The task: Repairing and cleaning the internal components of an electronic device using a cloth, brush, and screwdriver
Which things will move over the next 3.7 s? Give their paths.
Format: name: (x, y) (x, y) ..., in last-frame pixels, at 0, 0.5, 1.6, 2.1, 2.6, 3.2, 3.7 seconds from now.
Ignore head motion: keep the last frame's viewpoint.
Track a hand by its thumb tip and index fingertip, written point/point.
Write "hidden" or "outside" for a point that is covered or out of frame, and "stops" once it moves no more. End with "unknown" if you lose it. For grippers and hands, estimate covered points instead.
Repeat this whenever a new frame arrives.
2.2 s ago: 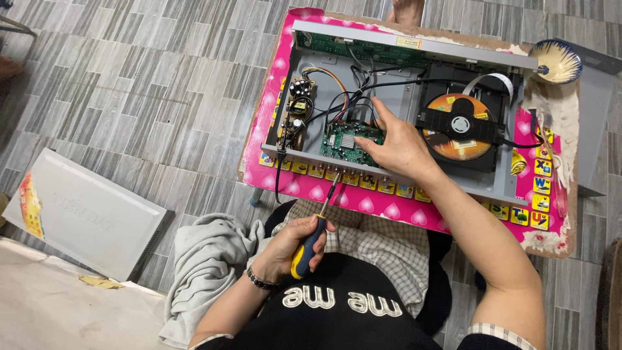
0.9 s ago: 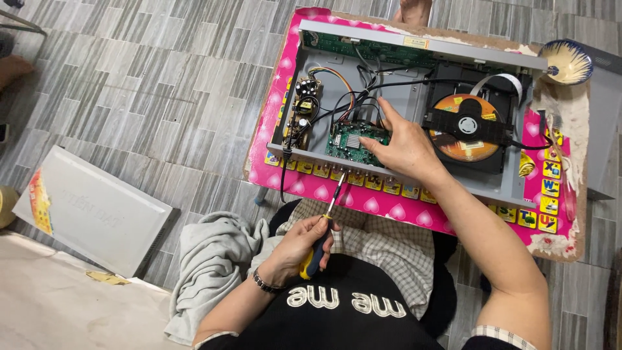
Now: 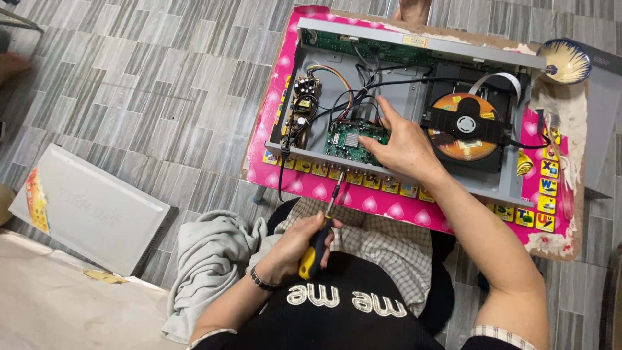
left hand: (318, 212)/(334, 224) (316, 210)/(336, 224) (317, 218)/(332, 237) (314, 215)/(332, 231) (308, 210)/(335, 224) (313, 214)/(334, 233) (327, 231)/(330, 236)

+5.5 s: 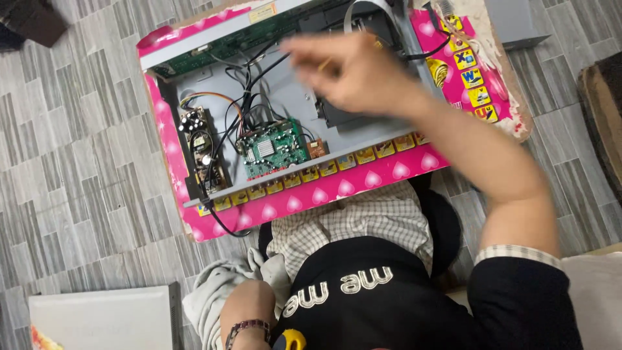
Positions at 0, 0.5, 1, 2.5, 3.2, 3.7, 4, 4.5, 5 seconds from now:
screwdriver with blue and yellow handle: hidden hidden (272, 232) (286, 265) (308, 283) (303, 286) (302, 284) (297, 292) (296, 292)
small metal screw: hidden hidden hidden hidden (347, 203) (342, 210) (337, 218) (343, 208) (341, 209)

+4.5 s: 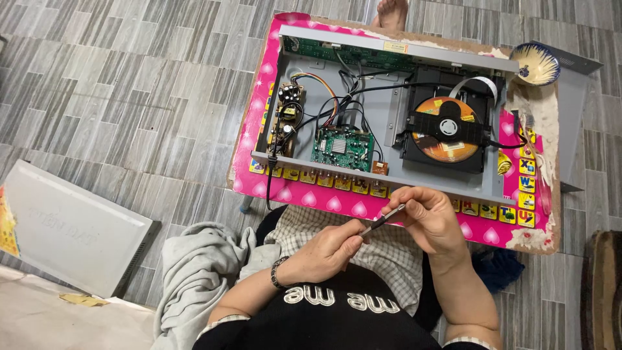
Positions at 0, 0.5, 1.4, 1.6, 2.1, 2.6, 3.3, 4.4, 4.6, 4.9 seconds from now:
screwdriver with blue and yellow handle: (359, 236) (358, 236) (355, 233) (355, 233) (348, 232) (325, 235) (329, 235) (321, 229) stops
small metal screw: (403, 205) (403, 205) (399, 202) (400, 201) (393, 199) (360, 203) (359, 202) (340, 181) stops
left hand: (360, 236)/(357, 252) (359, 235)/(356, 251) (358, 232)/(357, 241) (358, 231)/(358, 241) (353, 232)/(350, 237) (326, 237)/(324, 242) (333, 236)/(334, 238) (321, 224)/(327, 238) (319, 221)/(328, 235) (321, 219)/(330, 233)
right hand: (409, 200)/(404, 200) (409, 202)/(404, 201) (404, 199)/(398, 197) (403, 201)/(398, 198) (398, 199)/(391, 194) (365, 205)/(360, 198) (361, 208)/(358, 200) (343, 204)/(342, 182) stops

